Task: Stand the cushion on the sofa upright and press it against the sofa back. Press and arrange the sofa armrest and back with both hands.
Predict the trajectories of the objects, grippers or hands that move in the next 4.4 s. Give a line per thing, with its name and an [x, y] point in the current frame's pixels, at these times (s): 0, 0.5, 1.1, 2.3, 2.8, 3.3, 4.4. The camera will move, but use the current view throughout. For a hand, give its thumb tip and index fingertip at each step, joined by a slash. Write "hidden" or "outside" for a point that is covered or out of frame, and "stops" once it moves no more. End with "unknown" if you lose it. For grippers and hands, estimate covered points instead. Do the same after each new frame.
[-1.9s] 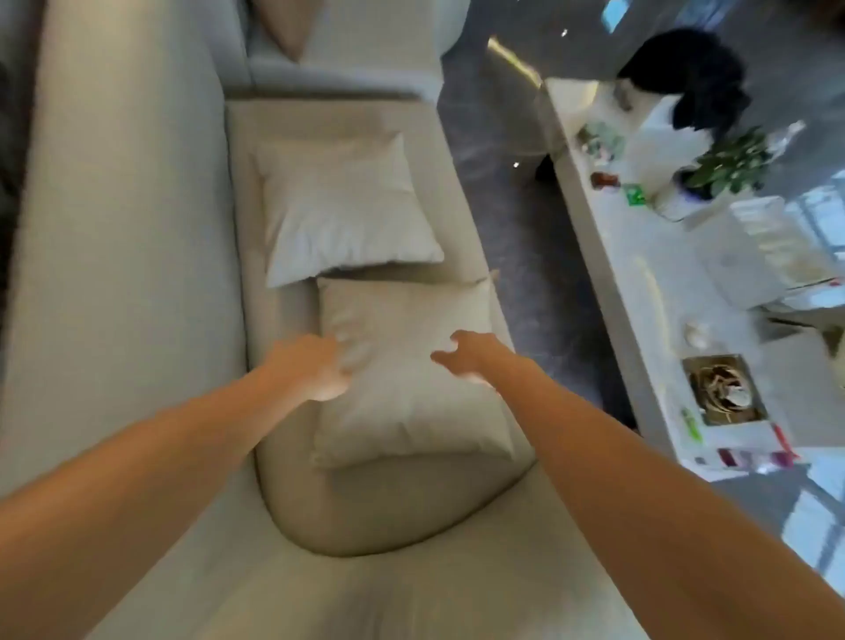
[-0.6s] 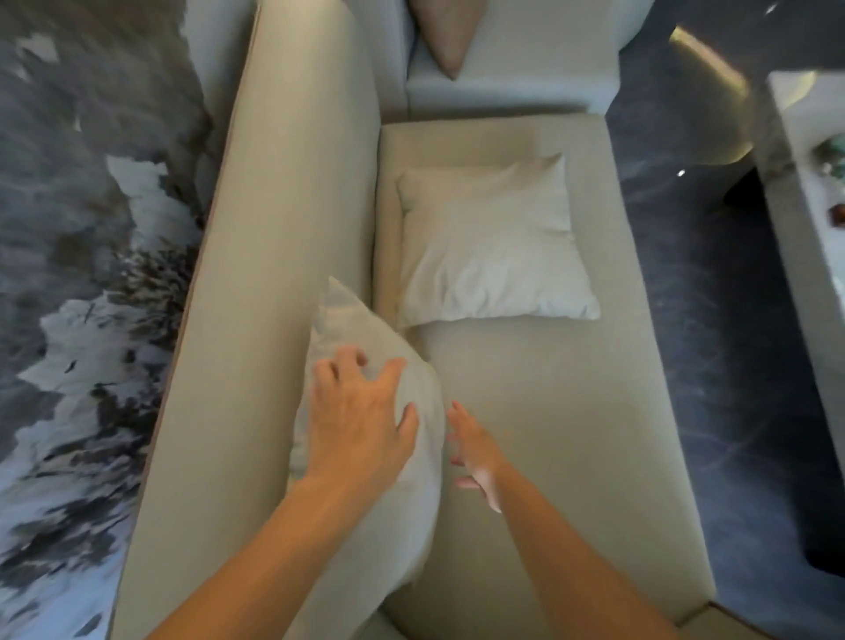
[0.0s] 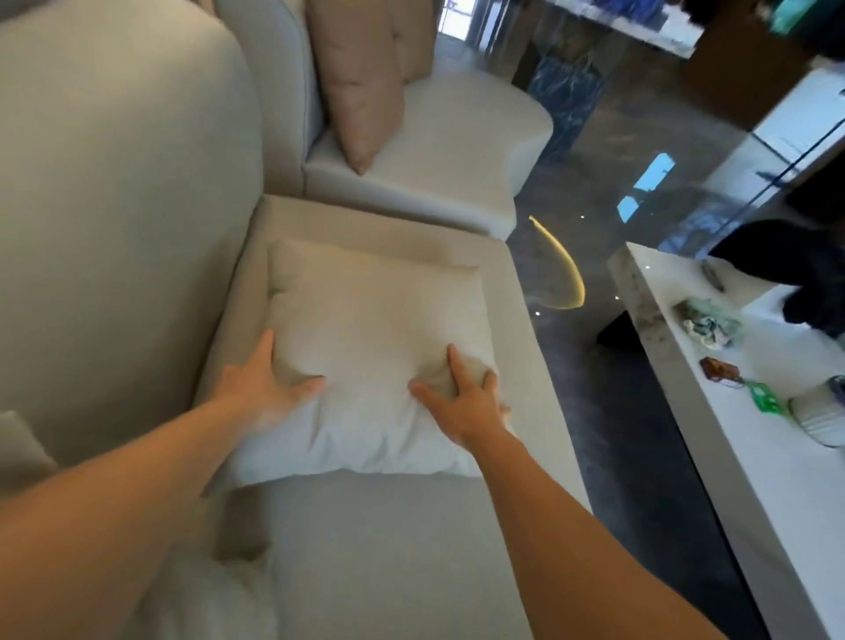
cream square cushion: [372, 359] [360, 296] [138, 194] [191, 185] stops
left hand: [325, 380]/[267, 331] [338, 224]/[319, 177] outside unknown
right hand: [410, 379]/[451, 343] [400, 337]/[419, 331] [176, 300]/[224, 270] unknown

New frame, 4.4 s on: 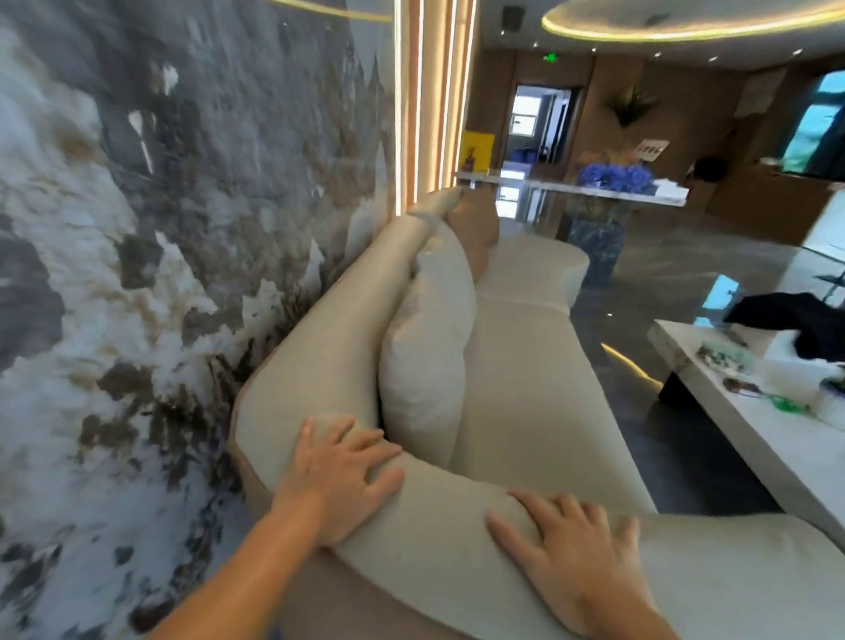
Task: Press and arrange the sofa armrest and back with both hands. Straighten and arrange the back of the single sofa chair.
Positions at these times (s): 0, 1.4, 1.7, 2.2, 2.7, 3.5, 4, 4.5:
curved cream and tan sofa: [475, 442] [472, 446] [465, 449] [448, 456] stops
left hand: [399, 464]/[401, 439] [367, 444]/[380, 434] [368, 457]/[371, 443] unknown
right hand: [495, 513]/[510, 476] [466, 491]/[487, 473] [470, 506]/[492, 491] unknown

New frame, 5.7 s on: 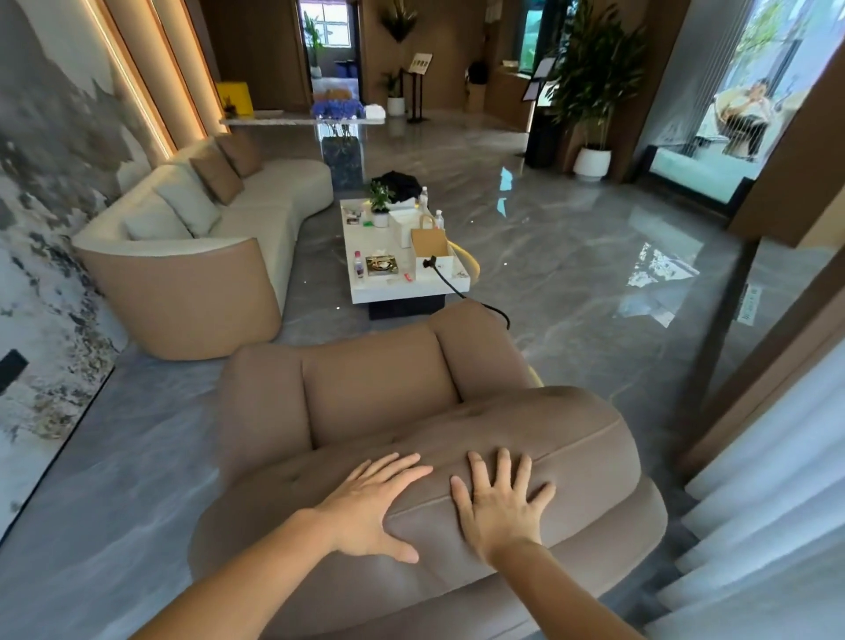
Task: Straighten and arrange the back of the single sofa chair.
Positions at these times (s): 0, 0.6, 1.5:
brown leather armchair: [416, 462] [385, 464] [393, 456]
left hand: [418, 560]/[432, 465] [295, 556]/[308, 457] [321, 537]/[329, 451]
right hand: [458, 480]/[473, 452] [326, 505]/[358, 460] [350, 490]/[382, 451]

